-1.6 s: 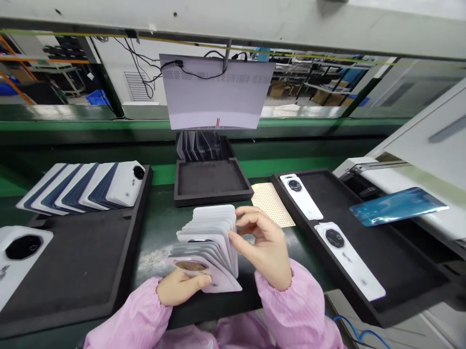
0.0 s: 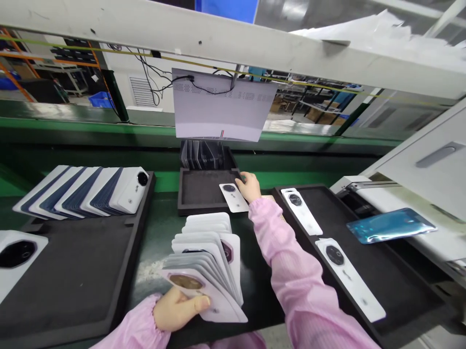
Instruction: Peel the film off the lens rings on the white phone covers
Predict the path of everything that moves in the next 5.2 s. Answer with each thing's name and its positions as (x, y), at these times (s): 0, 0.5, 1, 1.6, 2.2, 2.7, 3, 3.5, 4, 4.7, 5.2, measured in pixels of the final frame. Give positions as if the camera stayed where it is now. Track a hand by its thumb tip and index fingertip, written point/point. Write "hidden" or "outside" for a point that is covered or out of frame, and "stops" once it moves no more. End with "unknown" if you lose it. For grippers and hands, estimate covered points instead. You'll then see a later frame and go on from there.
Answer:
stack of white phone covers: (207, 269) (213, 267) (212, 254) (220, 258) (218, 264) (225, 277) (225, 280) (224, 268) stops
left hand: (207, 298)/(218, 303) (214, 295)/(224, 291) (218, 263)/(212, 241) (217, 268)/(207, 239) (220, 270)/(218, 260) (220, 283)/(221, 271) (220, 280)/(224, 270) (222, 275)/(220, 268) stops
right hand: (235, 175)/(237, 174) (233, 267)/(220, 247) (210, 286)/(214, 227) (210, 277)/(216, 245) (224, 263)/(226, 239) (240, 268)/(240, 225) (242, 250)/(239, 227) (247, 242)/(242, 233) (243, 238)/(242, 235) (239, 238)/(237, 231) (241, 232)/(238, 230)

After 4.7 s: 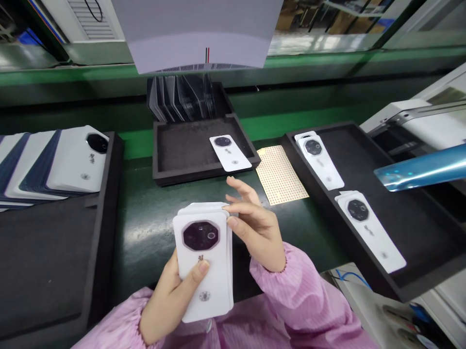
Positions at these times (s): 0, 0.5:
right hand: (228, 220)/(224, 212) (232, 211)/(227, 208)

